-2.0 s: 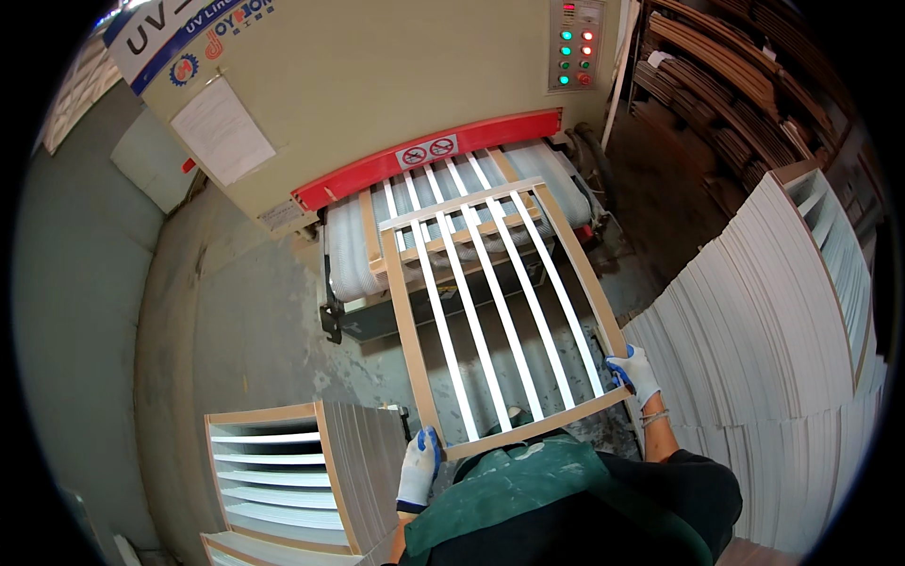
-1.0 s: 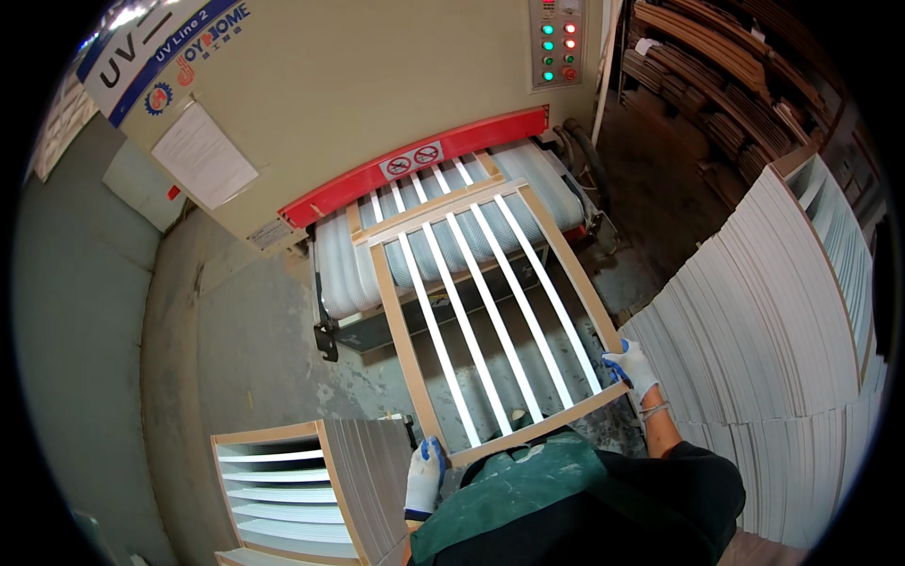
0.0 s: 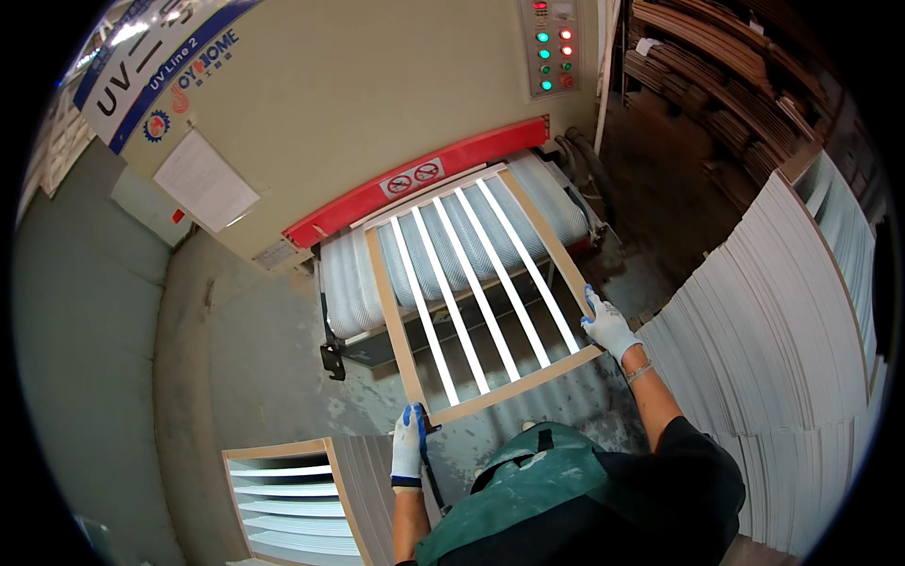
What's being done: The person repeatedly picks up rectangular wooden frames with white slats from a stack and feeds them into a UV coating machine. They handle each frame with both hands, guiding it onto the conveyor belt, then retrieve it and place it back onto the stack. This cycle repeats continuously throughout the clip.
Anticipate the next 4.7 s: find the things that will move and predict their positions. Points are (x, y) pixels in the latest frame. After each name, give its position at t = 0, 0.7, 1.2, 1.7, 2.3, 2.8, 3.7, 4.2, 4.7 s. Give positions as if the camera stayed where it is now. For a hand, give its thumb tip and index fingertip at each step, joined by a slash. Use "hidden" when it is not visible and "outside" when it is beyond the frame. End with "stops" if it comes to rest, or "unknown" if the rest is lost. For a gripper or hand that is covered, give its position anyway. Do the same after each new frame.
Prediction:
wooden frame with white slats: (474, 286) (466, 255) (427, 237) (427, 237) (427, 237) (427, 237) (427, 237) hidden hidden
wooden frame with white slats: hidden hidden hidden (263, 530) (252, 511) (324, 480) (414, 365) (422, 316) (363, 311)
wooden frame with white slats: (291, 504) (291, 504) (291, 504) (294, 502) (343, 457) (433, 374) (458, 317) (454, 299) (449, 298)
left hand: (414, 406)/(425, 416) (427, 462)/(438, 458) (424, 531)/(421, 524) outside/(427, 556) (399, 547)/(416, 543) (392, 490)/(402, 494) (399, 441)/(404, 450) (388, 413)/(406, 431) (394, 403)/(399, 409)
right hand: (584, 321)/(590, 286) (570, 275)/(570, 243) (333, 430)/(320, 402) (344, 432)/(338, 416) (450, 409)/(449, 390) (573, 409)/(577, 398) (575, 356)/(579, 351) (568, 326)/(567, 325) (560, 315)/(562, 309)

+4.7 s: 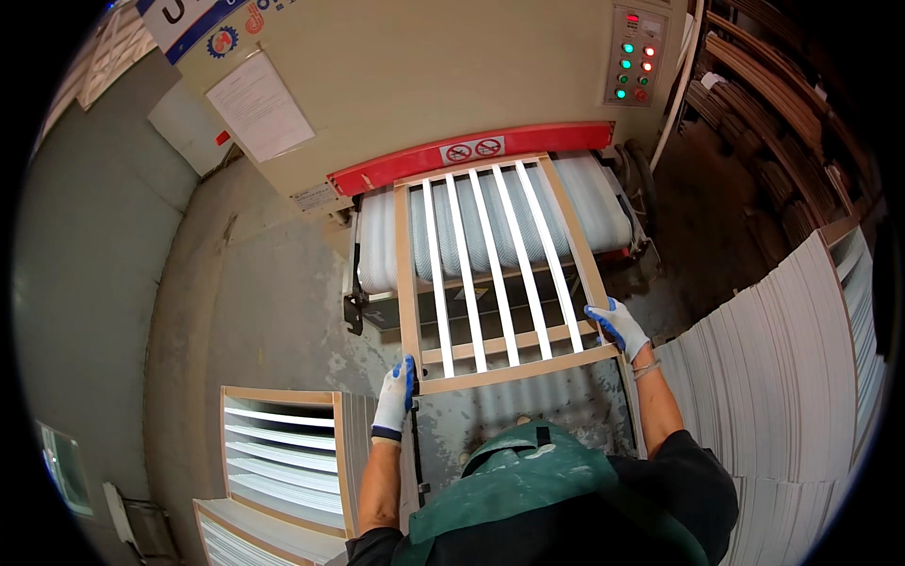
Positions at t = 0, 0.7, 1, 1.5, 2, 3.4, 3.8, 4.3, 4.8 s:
wooden frame with white slats: (496, 269) (508, 313) (513, 326) (515, 327) (516, 329) (504, 276) (498, 257) (503, 230) (484, 202)
left hand: (412, 362)/(414, 370) (425, 419)/(434, 432) (425, 431)/(435, 440) (431, 438)/(436, 443) (434, 436)/(441, 448) (428, 385)/(422, 381) (412, 398)/(423, 395) (419, 461)/(424, 454) (406, 503)/(401, 494)
right hand: (590, 310)/(592, 305) (613, 367)/(622, 359) (616, 378)/(624, 371) (616, 383)/(624, 375) (618, 385)/(628, 377) (604, 338)/(616, 301) (600, 311)/(609, 275) (599, 270)/(603, 236) (339, 390)/(327, 362)

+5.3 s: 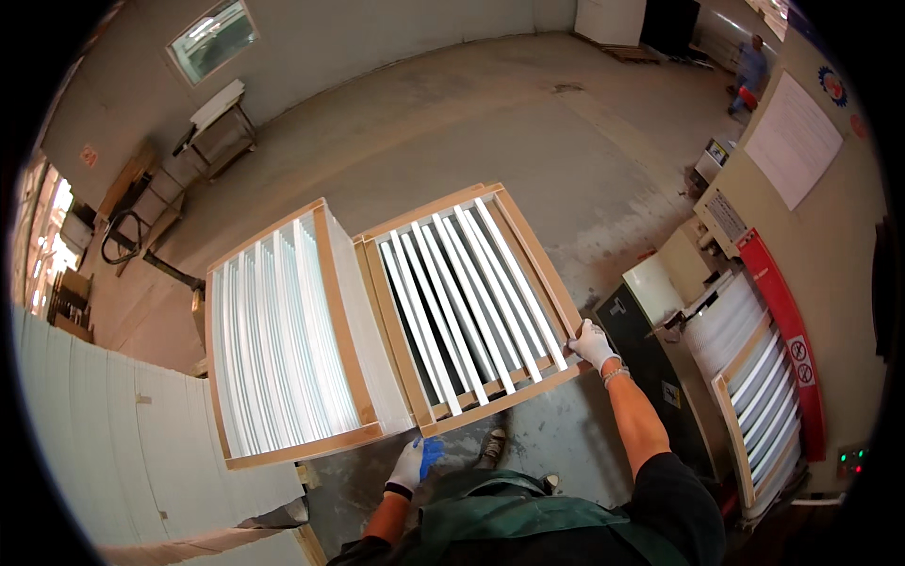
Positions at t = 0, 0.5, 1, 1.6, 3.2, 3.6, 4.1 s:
wooden frame with white slats: (470, 308) (551, 363) (712, 462) (740, 525) (791, 458) stops
wooden frame with white slats: (470, 303) (535, 350) (671, 421) (710, 487) (753, 450) (744, 459) (720, 471)
left hand: (427, 441)/(436, 440) (434, 444)/(444, 454) (496, 448)/(489, 440) (576, 449)/(564, 453) (651, 419)/(641, 420) (624, 449)/(627, 440) (594, 460)/(598, 451)
right hand: (571, 343)/(583, 330) (611, 420)/(623, 412) (654, 520)/(668, 516) outside (701, 533)/(701, 531) (684, 546)/(683, 547) (664, 563)/(663, 562)

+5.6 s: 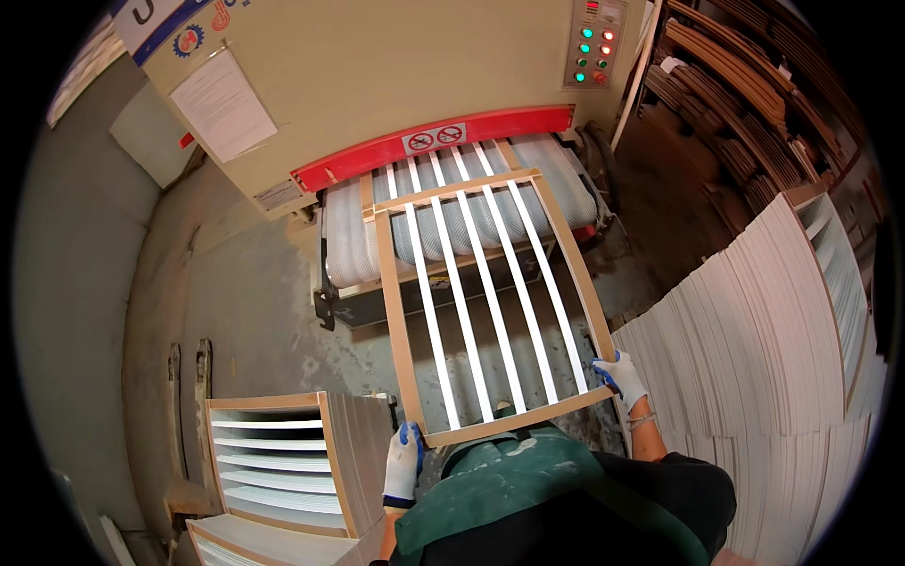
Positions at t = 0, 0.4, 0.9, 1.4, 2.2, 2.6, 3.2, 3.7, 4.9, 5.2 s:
wooden frame with white slats: (488, 300) (489, 295) (480, 270) (470, 246) (438, 213) (438, 213) (438, 213) (438, 213) (438, 213) hidden
wooden frame with white slats: hidden hidden hidden hidden hidden hidden (296, 457) (330, 399) (469, 301) (460, 284)
wooden frame with white slats: (271, 464) (271, 464) (271, 464) (271, 464) (271, 464) (269, 466) (302, 449) (343, 383) (469, 294) (458, 280)
left hand: (411, 427)/(417, 434) (411, 420)/(416, 428) (406, 389)/(407, 391) (403, 403)/(412, 398) (400, 494)/(393, 483) (398, 527)/(391, 523) (389, 518)/(402, 516) (374, 510)/(372, 505) (384, 409)/(389, 408) (385, 393)/(386, 390)
right hand: (594, 364)/(607, 355) (593, 357)/(607, 345) (587, 330)/(598, 297) (578, 299)/(586, 268) (392, 331)/(376, 302) (323, 404)/(317, 384) (389, 381)/(389, 366) (487, 375)/(490, 352) (575, 347)/(577, 343) (574, 324)/(573, 322)

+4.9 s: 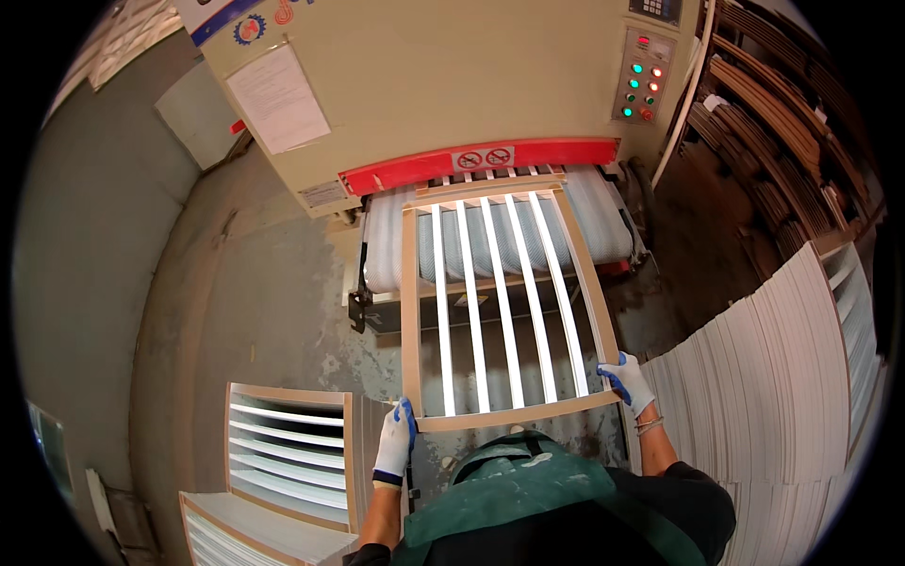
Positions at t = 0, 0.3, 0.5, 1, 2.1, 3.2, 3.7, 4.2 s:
wooden frame with white slats: (503, 304) (496, 287) (493, 276) (488, 184) stops
wooden frame with white slats: (503, 300) (495, 283) (492, 272) (493, 268) (518, 320) (519, 323) (521, 321) (517, 294)
left hand: (405, 407)/(409, 408) (409, 390)/(410, 389) (411, 374)/(410, 372) (408, 360)/(408, 351) (423, 423)/(426, 422) (425, 427)/(432, 437) (427, 421)/(433, 434) (433, 407)/(427, 389)
right hand: (600, 366)/(602, 363) (601, 344)/(600, 343) (603, 329)/(601, 329) (606, 313)/(601, 308) (618, 381)/(621, 380) (617, 389)/(624, 386) (618, 387)/(627, 382) (615, 362)/(631, 328)

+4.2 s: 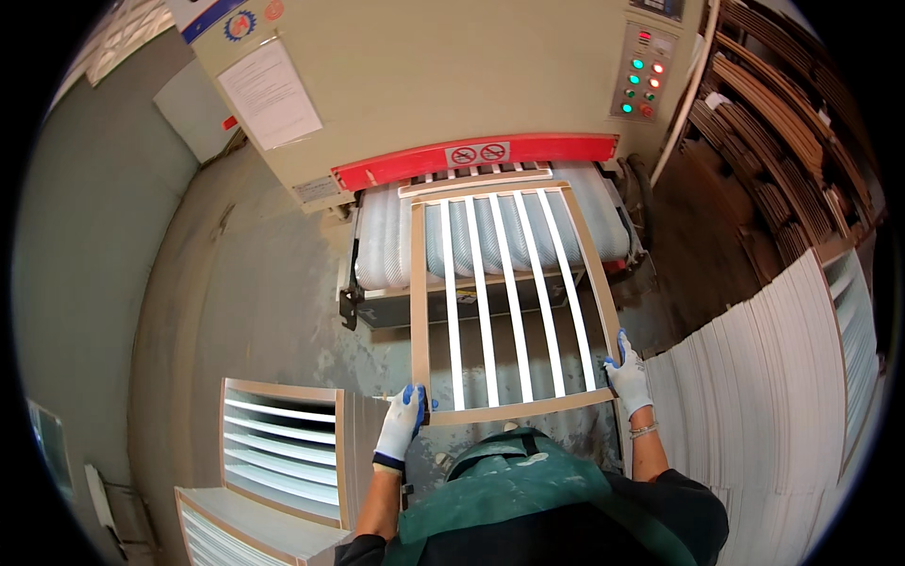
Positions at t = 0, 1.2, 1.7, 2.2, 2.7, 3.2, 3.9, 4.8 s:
wooden frame with white slats: (509, 294) (483, 215) (483, 215) (483, 215) (483, 215) (483, 215) (483, 215) hidden
wooden frame with white slats: hidden hidden hidden (318, 444) (344, 405) (460, 362) (490, 332) (484, 287)
wooden frame with white slats: (281, 450) (281, 450) (280, 449) (312, 442) (347, 400) (458, 360) (489, 331) (477, 289)
left hand: (424, 406)/(417, 389) (395, 485)/(404, 479) (385, 533)/(375, 526) (373, 520)/(387, 519) (365, 521)/(380, 521) (366, 456)/(376, 462) (390, 428)/(388, 423) (387, 377)/(403, 389)
right hand: (608, 364)/(625, 330) (493, 285)/(497, 252) (341, 399)/(336, 378) (393, 394)/(395, 379) (469, 400)/(472, 376) (571, 432)/(577, 423) (585, 399)/(591, 394) (593, 357)/(589, 363)

